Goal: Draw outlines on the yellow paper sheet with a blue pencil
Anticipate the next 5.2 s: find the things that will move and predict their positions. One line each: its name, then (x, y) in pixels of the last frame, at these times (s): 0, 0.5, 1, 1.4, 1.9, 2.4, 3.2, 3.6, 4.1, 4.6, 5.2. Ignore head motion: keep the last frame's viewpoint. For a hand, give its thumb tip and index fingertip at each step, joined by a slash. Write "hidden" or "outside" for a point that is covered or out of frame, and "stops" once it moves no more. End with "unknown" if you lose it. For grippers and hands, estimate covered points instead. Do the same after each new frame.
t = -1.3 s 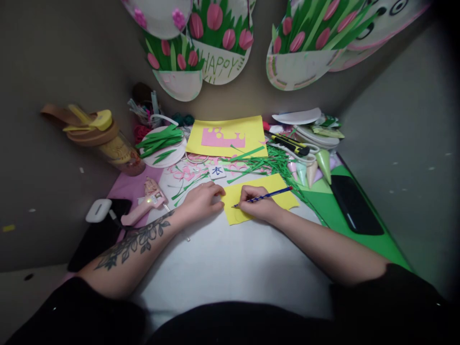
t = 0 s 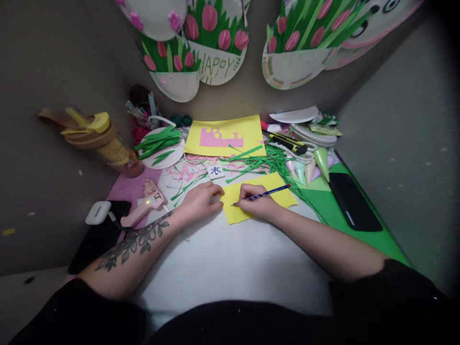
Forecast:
blue pencil: (262, 195) (261, 195) (261, 195) (261, 193) (261, 193) (261, 191) (260, 190) (259, 187) (258, 187) stops
right hand: (239, 202)/(245, 202) (238, 200)/(244, 201) (239, 201)/(244, 202) (238, 199)/(244, 200) (238, 199)/(244, 200) (238, 197)/(243, 198) (237, 197)/(242, 198) (238, 196)/(243, 196) stops

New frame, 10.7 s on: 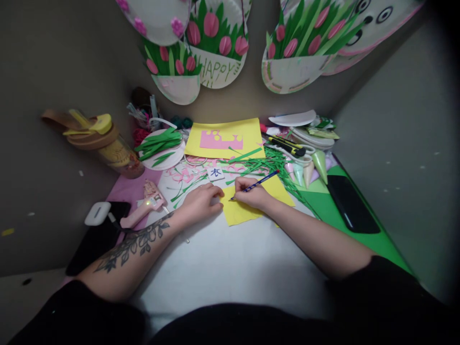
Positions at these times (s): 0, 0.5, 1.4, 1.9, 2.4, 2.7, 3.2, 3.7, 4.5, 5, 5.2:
blue pencil: (255, 185) (256, 186) (253, 193) (253, 193) (252, 194) (252, 193) (252, 193) (252, 193) (252, 194) (254, 192) (256, 191)

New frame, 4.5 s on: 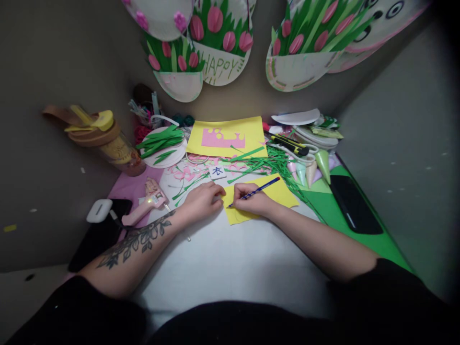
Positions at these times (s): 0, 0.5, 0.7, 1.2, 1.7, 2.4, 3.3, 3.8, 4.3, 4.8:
blue pencil: (254, 193) (256, 191) (258, 190) (275, 229) (258, 233) (286, 204) (273, 207) (265, 194) (262, 191) (278, 191)
small yellow paper sheet: (261, 197) (261, 197) (261, 197) (257, 196) (252, 194) (249, 194) stops
left hand: (219, 201)/(225, 195) (220, 201)/(225, 195) (220, 201)/(225, 195) (218, 200)/(224, 195) (214, 195)/(221, 192) (218, 194)/(221, 194) (214, 191)/(219, 188) (215, 195)/(221, 190) (217, 202)/(223, 191) (218, 202)/(222, 188)
right hand: (234, 203)/(239, 202) (237, 203)/(242, 202) (238, 201)/(243, 200) (250, 222)/(254, 226) (240, 224)/(239, 224) (271, 185)/(267, 190) (257, 202)/(253, 192) (239, 189)/(244, 190) (239, 191)/(242, 193) (246, 184)/(250, 184)

